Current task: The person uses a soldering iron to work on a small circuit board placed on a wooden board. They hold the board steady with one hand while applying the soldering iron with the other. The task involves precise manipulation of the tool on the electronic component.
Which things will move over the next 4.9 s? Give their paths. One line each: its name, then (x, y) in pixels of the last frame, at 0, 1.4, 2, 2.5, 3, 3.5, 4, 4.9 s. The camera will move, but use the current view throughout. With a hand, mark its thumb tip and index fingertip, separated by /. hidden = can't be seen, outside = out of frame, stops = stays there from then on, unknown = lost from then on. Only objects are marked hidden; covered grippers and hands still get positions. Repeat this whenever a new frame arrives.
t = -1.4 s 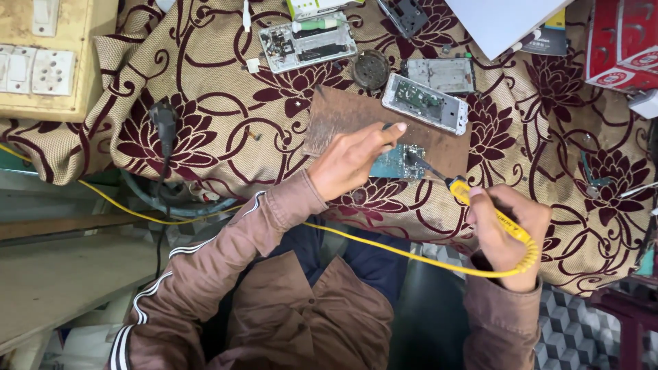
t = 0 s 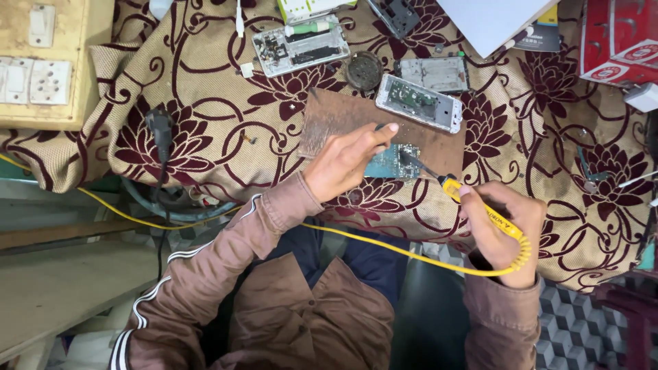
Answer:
yellow soldering iron: (461, 194) (468, 191) (477, 187) (461, 196) (429, 210) (441, 202) (436, 204) (441, 205)
right hand: (467, 192)/(464, 204) (470, 194)/(469, 196) (486, 185)/(482, 195) (463, 195)/(466, 194) (420, 212)/(430, 209) (447, 193)/(455, 218) (429, 209)/(436, 203) (438, 201)/(448, 220)

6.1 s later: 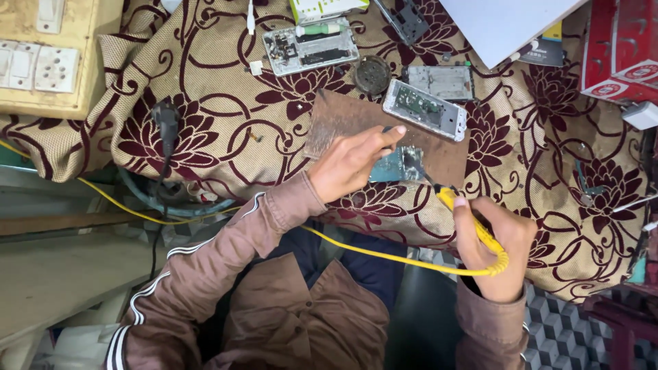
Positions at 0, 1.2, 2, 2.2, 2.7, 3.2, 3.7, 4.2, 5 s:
yellow soldering iron: (453, 202) (467, 205) (466, 203) (466, 203) (474, 198) (474, 199) (476, 197) (472, 198) (470, 201)
right hand: (459, 199)/(468, 218) (477, 209)/(481, 209) (473, 205)/(478, 206) (474, 203)/(477, 205) (487, 197)/(478, 205) (480, 205)/(480, 202) (487, 195)/(480, 205) (479, 200)/(475, 200) (478, 205)/(476, 206)

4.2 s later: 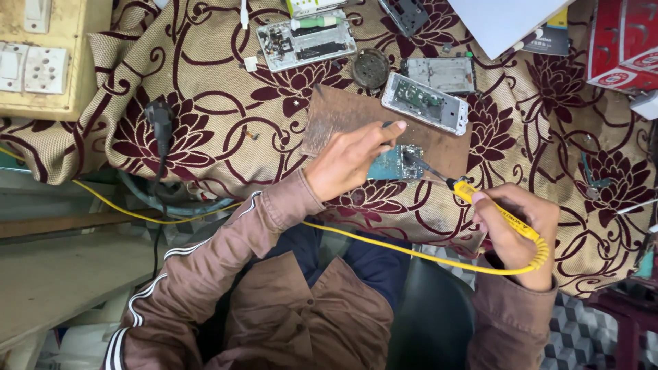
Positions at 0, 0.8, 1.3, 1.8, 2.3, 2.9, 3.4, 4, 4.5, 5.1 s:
yellow soldering iron: (472, 196) (469, 199) (467, 199) (460, 203) (463, 198) (456, 201) (475, 197) (461, 204) (460, 202) (459, 199)
right hand: (479, 199)/(475, 199) (478, 203)/(476, 205) (472, 203)/(472, 202) (459, 208)/(461, 206) (473, 194)/(469, 216) (457, 206)/(457, 208) (484, 200)/(482, 205) (461, 207)/(464, 203) (459, 207)/(462, 209) (461, 205)/(459, 211)

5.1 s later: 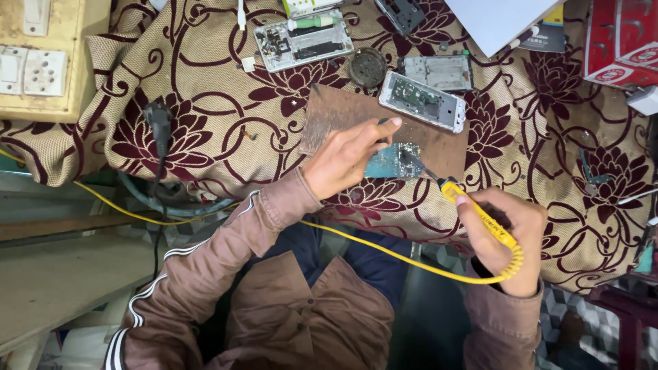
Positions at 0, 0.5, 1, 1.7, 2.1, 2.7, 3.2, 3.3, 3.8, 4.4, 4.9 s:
yellow soldering iron: (459, 197) (455, 198) (448, 204) (449, 201) (444, 205) (451, 202) (451, 201) (455, 199) (448, 203) (446, 203) (438, 208)
right hand: (461, 204)/(459, 210) (456, 201)/(466, 221) (444, 211)/(448, 205) (451, 201)/(458, 225) (439, 211)/(445, 203) (451, 203)/(460, 199) (453, 205)/(457, 222) (460, 197)/(469, 224) (446, 208)/(451, 200) (451, 197)/(459, 218) (433, 216)/(439, 206)

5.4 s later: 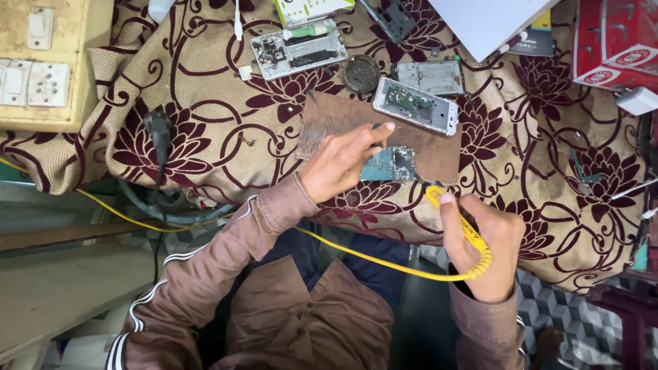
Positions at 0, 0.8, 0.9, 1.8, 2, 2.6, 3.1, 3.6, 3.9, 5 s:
yellow soldering iron: (442, 202) (455, 206) (449, 207) (443, 204) (442, 206) (449, 201) (442, 204) (449, 198) (449, 199) (459, 200)
right hand: (448, 195)/(455, 216) (460, 208)/(468, 205) (451, 209)/(459, 205) (443, 205)/(448, 207) (437, 211)/(443, 203) (457, 192)/(469, 219) (438, 211)/(442, 208) (448, 215)/(457, 192) (451, 204)/(459, 204) (462, 207)/(475, 203)

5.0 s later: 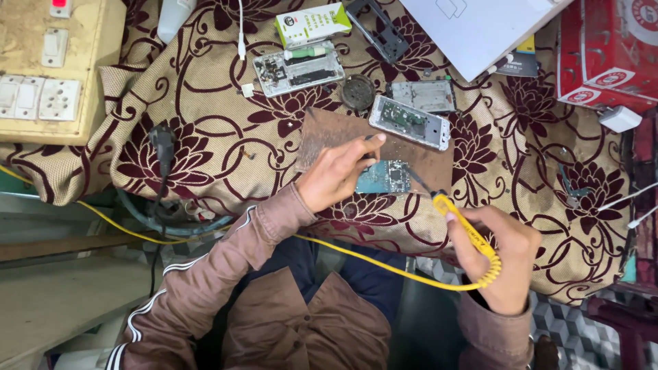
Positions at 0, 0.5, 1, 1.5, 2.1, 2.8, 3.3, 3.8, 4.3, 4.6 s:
right hand: (452, 216)/(463, 212) (446, 217)/(457, 211) (440, 218)/(447, 216) (437, 223)/(446, 221) (444, 219)/(450, 218) (438, 227)/(446, 223) (444, 215)/(454, 234) (441, 219)/(445, 224) stops

